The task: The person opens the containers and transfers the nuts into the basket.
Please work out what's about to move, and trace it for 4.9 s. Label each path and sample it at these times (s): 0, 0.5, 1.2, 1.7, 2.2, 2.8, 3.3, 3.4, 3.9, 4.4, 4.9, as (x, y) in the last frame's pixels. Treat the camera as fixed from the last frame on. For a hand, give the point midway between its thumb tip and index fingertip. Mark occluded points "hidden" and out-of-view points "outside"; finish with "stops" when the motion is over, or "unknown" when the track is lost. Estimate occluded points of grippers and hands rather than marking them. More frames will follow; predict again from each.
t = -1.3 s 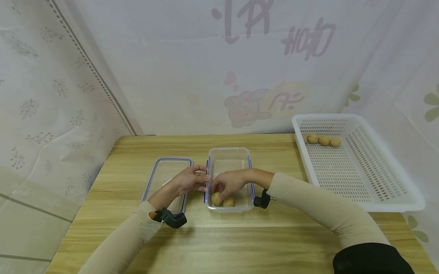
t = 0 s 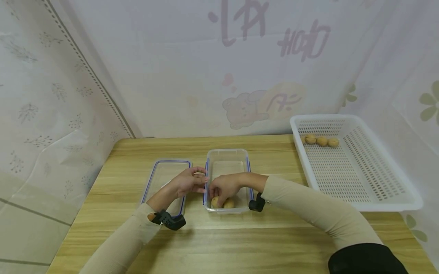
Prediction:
brown walnut: (216, 202) (221, 198) (227, 182) (243, 164) (272, 150) (307, 138) (317, 142) (318, 144) (316, 150) (311, 152) (311, 151)
right hand: (209, 205) (213, 199) (221, 183) (236, 163) (266, 148) (303, 136) (314, 140) (314, 142) (312, 149) (307, 148) (307, 147)

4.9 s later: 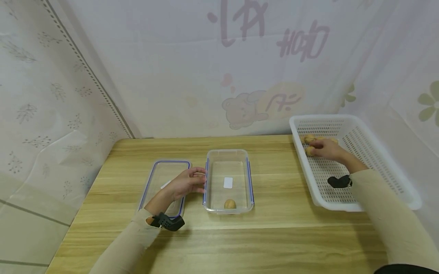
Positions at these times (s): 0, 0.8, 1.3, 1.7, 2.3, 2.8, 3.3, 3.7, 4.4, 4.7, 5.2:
right hand: (306, 147) (318, 136) (311, 133) (294, 135) (265, 142) (246, 151) (224, 165) (215, 185) (224, 208) (226, 209) (224, 205)

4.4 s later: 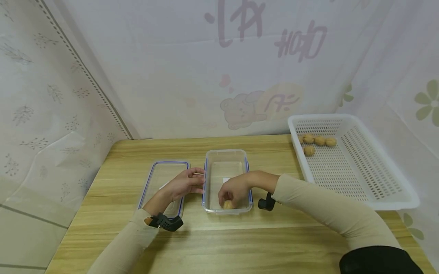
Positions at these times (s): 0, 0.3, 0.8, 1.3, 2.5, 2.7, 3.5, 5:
brown walnut: (229, 205) (229, 204) (229, 201) (231, 187) (288, 141) (297, 137) (317, 135) (319, 150)
right hand: (223, 208) (225, 209) (223, 205) (223, 190) (281, 141) (290, 136) (311, 132) (315, 149)

